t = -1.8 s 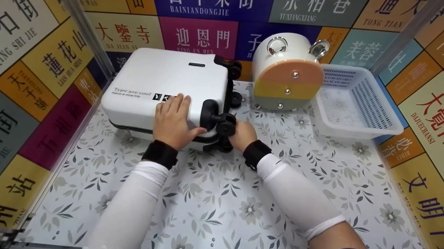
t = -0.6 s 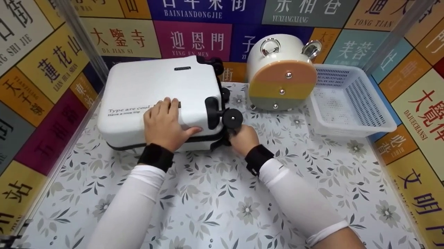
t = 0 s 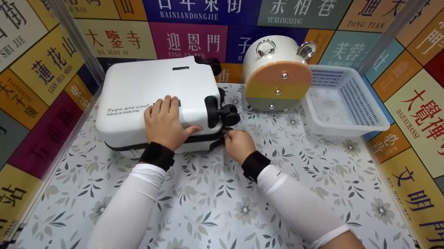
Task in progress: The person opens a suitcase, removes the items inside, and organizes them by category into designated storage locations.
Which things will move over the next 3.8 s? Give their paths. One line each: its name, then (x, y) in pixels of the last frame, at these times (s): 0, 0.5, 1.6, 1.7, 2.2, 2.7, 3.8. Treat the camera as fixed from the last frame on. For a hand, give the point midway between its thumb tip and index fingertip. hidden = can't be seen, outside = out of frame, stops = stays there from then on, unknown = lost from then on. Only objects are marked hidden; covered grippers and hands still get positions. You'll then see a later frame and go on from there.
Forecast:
left hand: (193, 109) (195, 110) (206, 103) (206, 103) (206, 102) (206, 102) (232, 96)
right hand: (229, 135) (230, 131) (236, 127) (236, 126) (233, 128) (223, 136) (256, 122)

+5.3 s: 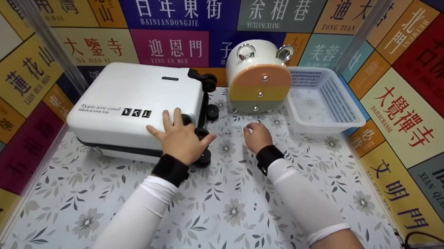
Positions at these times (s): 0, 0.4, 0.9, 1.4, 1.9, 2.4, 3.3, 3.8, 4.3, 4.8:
white hard-shell suitcase: (142, 107) (144, 105) (153, 103) (152, 103) (157, 102) (170, 103) (175, 101) (180, 98) stops
left hand: (207, 125) (202, 132) (177, 141) (174, 123) (168, 124) (151, 122) (142, 106) (147, 102) (142, 99) (140, 99)
right hand: (250, 125) (250, 125) (252, 126) (252, 126) (254, 127) (254, 128) (250, 129) (248, 129) (215, 136) (221, 130)

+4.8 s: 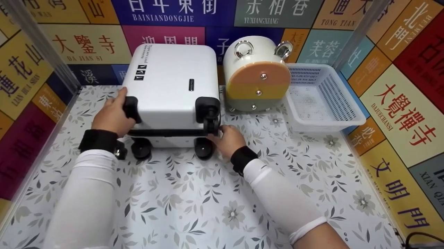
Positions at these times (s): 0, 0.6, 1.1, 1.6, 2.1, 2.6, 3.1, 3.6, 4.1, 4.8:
white hard-shell suitcase: (173, 97) (171, 97) (171, 96) (169, 95) (167, 91) (161, 89) (156, 87) (150, 87) (152, 88) (143, 88)
left hand: (134, 100) (177, 127) (179, 124) (178, 125) (179, 121) (164, 113) (149, 115) (136, 114) (136, 118) (132, 115)
right hand: (218, 130) (223, 125) (224, 124) (224, 124) (224, 124) (219, 120) (216, 126) (216, 126) (217, 126) (220, 127)

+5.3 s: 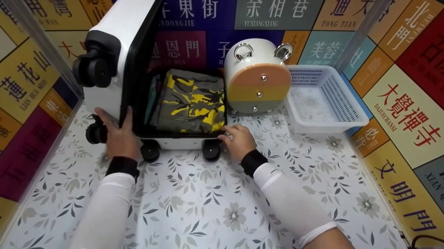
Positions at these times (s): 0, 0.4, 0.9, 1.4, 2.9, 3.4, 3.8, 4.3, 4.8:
white hard-shell suitcase: (142, 91) (140, 91) (135, 93) (131, 97) (134, 110) stops
left hand: (132, 117) (133, 117) (129, 118) (121, 127) (119, 129) (144, 109) (160, 107) (169, 109) (170, 109)
right hand: (225, 129) (226, 129) (227, 129) (227, 129) (229, 128) (235, 119) (236, 111) (230, 109) (223, 114)

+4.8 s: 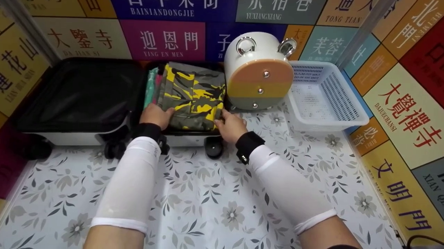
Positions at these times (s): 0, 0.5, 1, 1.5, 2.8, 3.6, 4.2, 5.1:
gray and yellow camouflage garment: (192, 97) (192, 97) (189, 97) (184, 98) (189, 97) (186, 86) (192, 75) (227, 65)
left hand: (168, 104) (171, 98) (160, 96) (151, 99) (164, 100) (164, 97) (168, 89) (211, 88)
right hand: (222, 111) (222, 112) (223, 111) (219, 101) (211, 104) (214, 95) (220, 88) (252, 83)

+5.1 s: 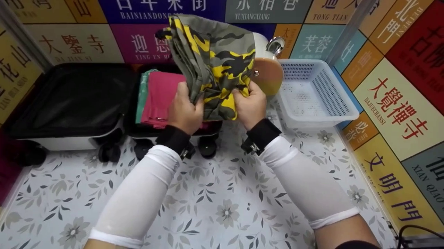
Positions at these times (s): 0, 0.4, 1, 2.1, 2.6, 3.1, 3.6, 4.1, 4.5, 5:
gray and yellow camouflage garment: (215, 65) (244, 58) (314, 54) (316, 78) (310, 88) (311, 89) (318, 92) stops
left hand: (201, 88) (228, 84) (285, 84) (182, 101) (170, 107) (169, 108) (166, 105) (160, 102) stops
right hand: (241, 82) (270, 77) (338, 75) (348, 78) (334, 88) (335, 89) (305, 89) (253, 97) (218, 98) (206, 100)

